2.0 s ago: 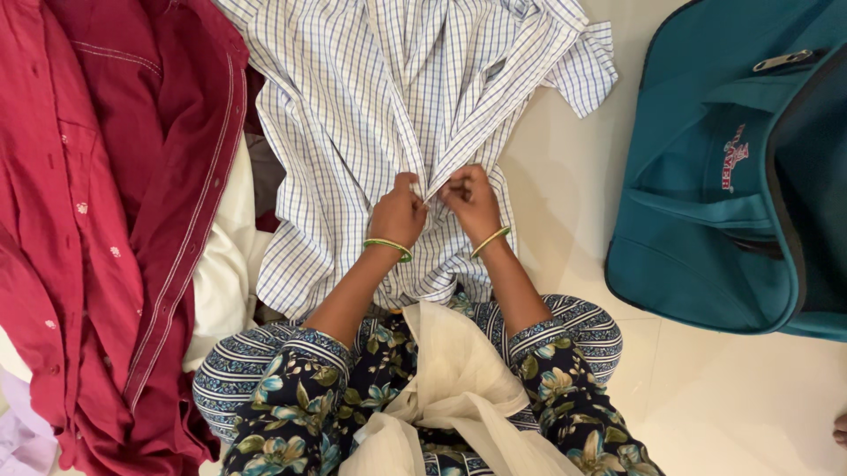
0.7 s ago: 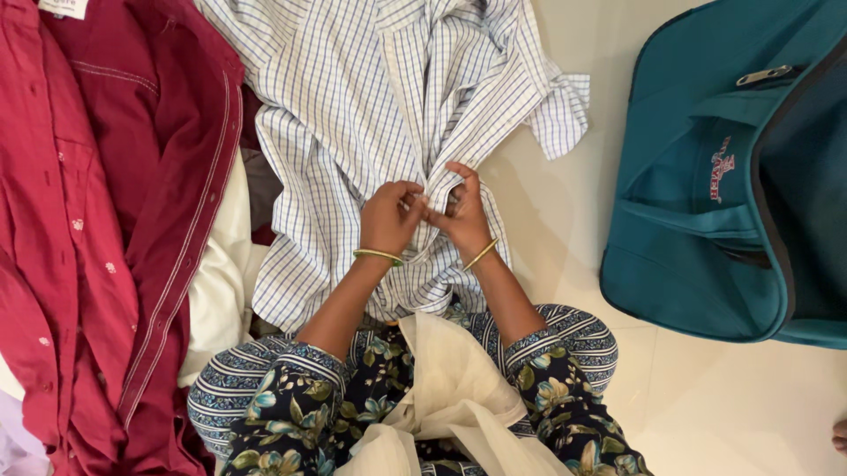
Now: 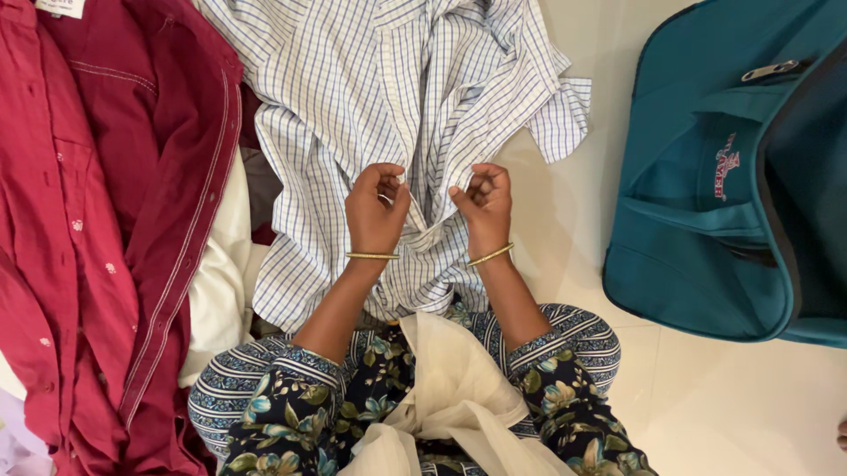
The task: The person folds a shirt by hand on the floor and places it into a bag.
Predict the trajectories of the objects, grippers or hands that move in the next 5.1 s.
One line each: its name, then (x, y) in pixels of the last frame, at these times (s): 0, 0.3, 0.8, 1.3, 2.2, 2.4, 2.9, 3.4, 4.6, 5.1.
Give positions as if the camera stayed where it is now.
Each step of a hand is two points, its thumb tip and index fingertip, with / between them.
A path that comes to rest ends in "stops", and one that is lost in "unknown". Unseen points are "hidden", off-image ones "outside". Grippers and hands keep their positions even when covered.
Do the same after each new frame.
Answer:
left hand: (406, 186)/(400, 174) (403, 186)/(396, 172) (430, 198)/(426, 183) (432, 200)/(430, 184) (432, 199)/(431, 186) (432, 198)/(430, 187) (430, 199)/(424, 191) (428, 197)/(422, 192) (419, 196)/(409, 181) (419, 197)/(404, 178)
right hand: (451, 190)/(475, 169) (472, 184)/(493, 170) (443, 201)/(465, 177) (446, 201)/(465, 189) (444, 202)/(461, 190) (444, 203)/(461, 192) (445, 203)/(461, 192) (447, 203)/(458, 195) (425, 212)/(441, 202) (427, 208)/(439, 199)

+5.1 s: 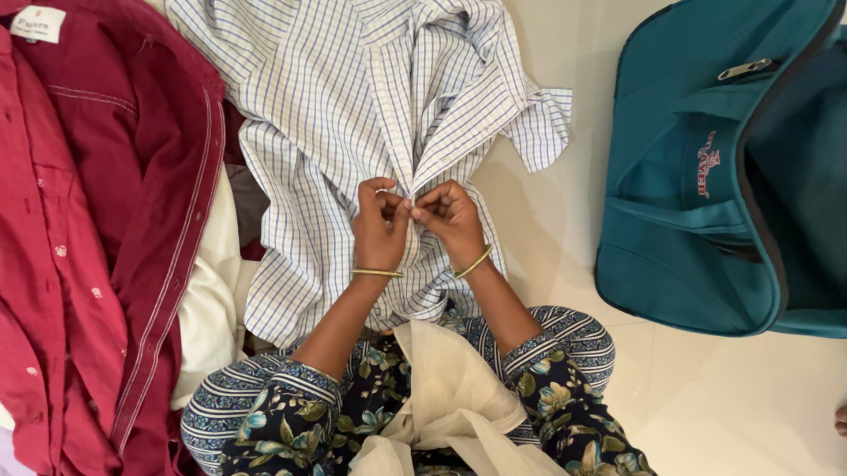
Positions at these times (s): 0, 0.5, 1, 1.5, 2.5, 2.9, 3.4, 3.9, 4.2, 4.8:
white checked shirt: (394, 164) (400, 160) (397, 166) (398, 160) (402, 180) stops
left hand: (406, 201)/(390, 183) (413, 201)/(394, 176) (385, 202)/(362, 161) (379, 213)/(350, 169) (374, 207)/(364, 196) (379, 202)/(373, 200) (384, 203)/(380, 196) (391, 187)/(376, 188) (391, 192)/(380, 186) (418, 203)/(416, 188)
right hand: (415, 212)/(427, 201) (424, 210)/(432, 195) (477, 193)/(485, 173) (510, 199)/(509, 184) (463, 198)/(477, 190) (446, 208)/(473, 192) (441, 197)/(449, 195) (443, 196)/(452, 191) (436, 203)/(444, 192) (430, 205)/(435, 199)

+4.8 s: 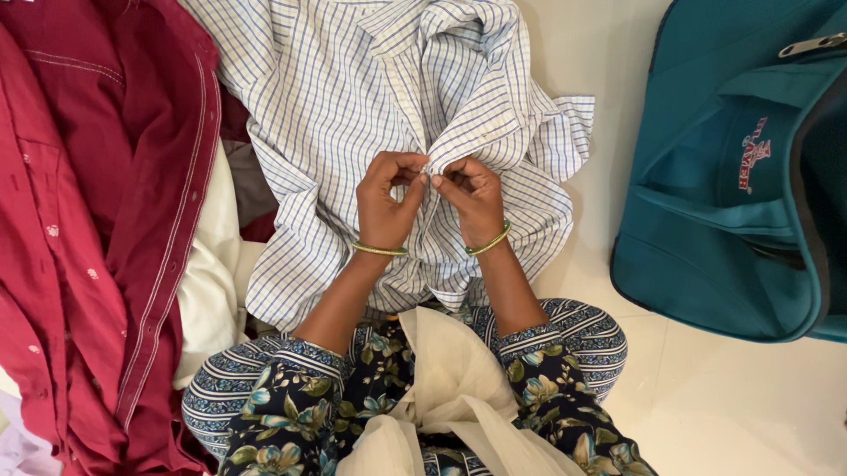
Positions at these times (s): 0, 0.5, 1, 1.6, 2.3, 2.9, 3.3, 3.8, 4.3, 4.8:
left hand: (423, 177)/(422, 160) (421, 172)/(417, 163) (422, 173)/(418, 165) (422, 173)/(418, 167) (429, 178)/(419, 174) (422, 177)/(412, 165) (420, 176)/(407, 158) (418, 172)/(394, 157) (420, 178)/(401, 160) (442, 221)/(413, 151)
right hand: (437, 179)/(442, 173) (435, 178)/(442, 173) (435, 179)/(441, 173) (440, 177)/(441, 171) (430, 183)/(435, 178) (421, 192)/(430, 182) (420, 192)/(432, 185) (432, 178)/(430, 173) (434, 177)/(433, 173) (446, 166)/(464, 136)

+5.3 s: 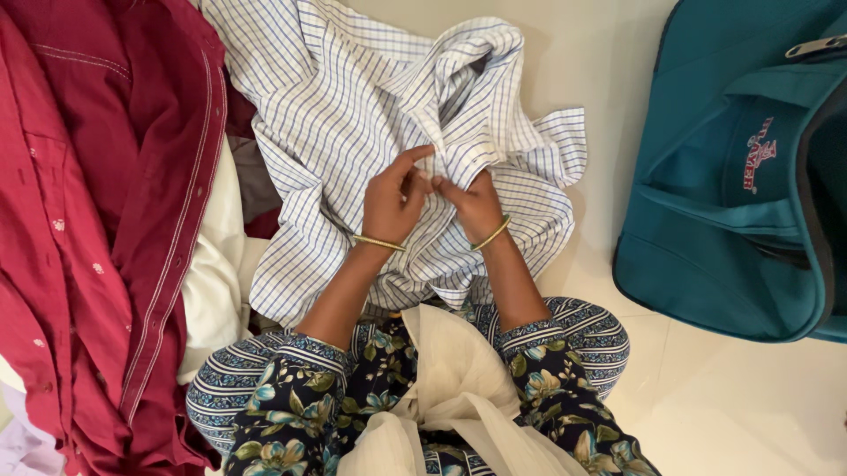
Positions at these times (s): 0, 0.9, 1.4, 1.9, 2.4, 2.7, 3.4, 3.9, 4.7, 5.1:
left hand: (421, 176)/(429, 145) (436, 191)/(431, 177) (401, 152)/(393, 150) (421, 160)/(411, 152) (432, 169)/(428, 155) (428, 166)/(429, 152) (428, 165)/(428, 156) (433, 169)/(429, 162) (429, 165)/(424, 164) (428, 164)/(423, 163)
right hand: (438, 184)/(438, 158) (429, 208)/(420, 179) (480, 154)/(491, 145) (475, 160)/(495, 142) (448, 174)/(473, 153) (446, 172)/(470, 153) (446, 175)/(464, 154) (446, 175)/(464, 158) (435, 183)/(450, 165) (432, 184)/(448, 164)

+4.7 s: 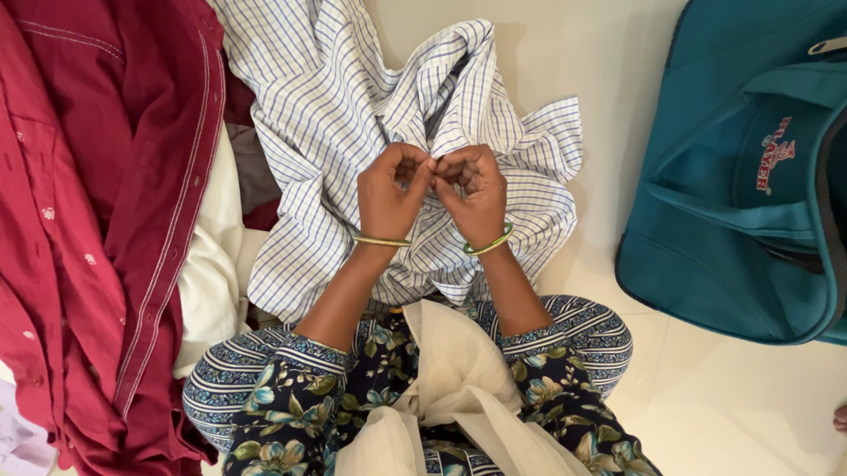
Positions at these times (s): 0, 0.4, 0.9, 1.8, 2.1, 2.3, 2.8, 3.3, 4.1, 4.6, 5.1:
white checked shirt: (410, 172) (412, 172) (411, 173) (413, 165) (403, 154) (402, 142) (431, 119) (439, 120) (442, 135) (449, 151) (453, 166)
teal duffel bag: (762, 167) (762, 167) (762, 167) (762, 167) (762, 167) (762, 167) (762, 167) (821, 171) outside stops
left hand: (430, 161)/(424, 160) (429, 160)/(423, 159) (431, 164)/(423, 155) (387, 153)/(371, 146) (391, 190)/(368, 148) (387, 182)/(363, 137) (366, 171)/(332, 121) (329, 195)/(280, 152) (402, 260)/(389, 239) (398, 267)/(399, 246) (386, 286)/(393, 264)
right hand: (435, 179)/(451, 160) (432, 180)/(449, 160) (441, 171)/(457, 154) (472, 228)/(492, 173) (447, 220)/(468, 146) (449, 201)/(480, 119) (525, 149)/(564, 91) (624, 249)/(628, 216) (469, 268)/(456, 230) (432, 269)/(434, 245) (437, 283)/(435, 255)

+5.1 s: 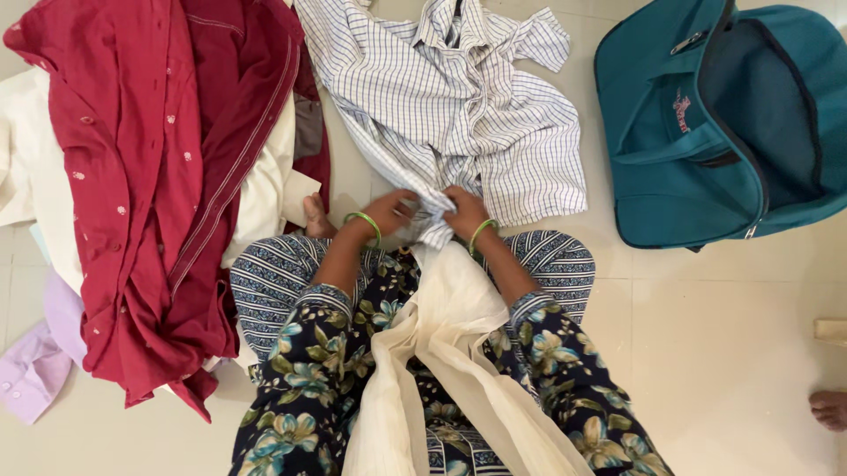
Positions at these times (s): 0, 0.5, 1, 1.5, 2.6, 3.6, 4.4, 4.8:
white checked shirt: (453, 119) (454, 120) (451, 122) (450, 115) (463, 137) (523, 148) (499, 245) (539, 283)
left hand: (405, 221)/(412, 205) (355, 165)/(355, 154) (359, 167)/(358, 159) (405, 183)/(413, 169) (446, 201)/(458, 180) (378, 166)/(378, 152) (179, 251)/(180, 212) (294, 235)/(315, 199)
right hand: (444, 214)/(442, 192) (423, 242)/(419, 236) (428, 253)/(433, 244) (461, 207)/(467, 202) (525, 252)/(519, 250) outside (826, 290)/(838, 268) (815, 227)/(826, 202)

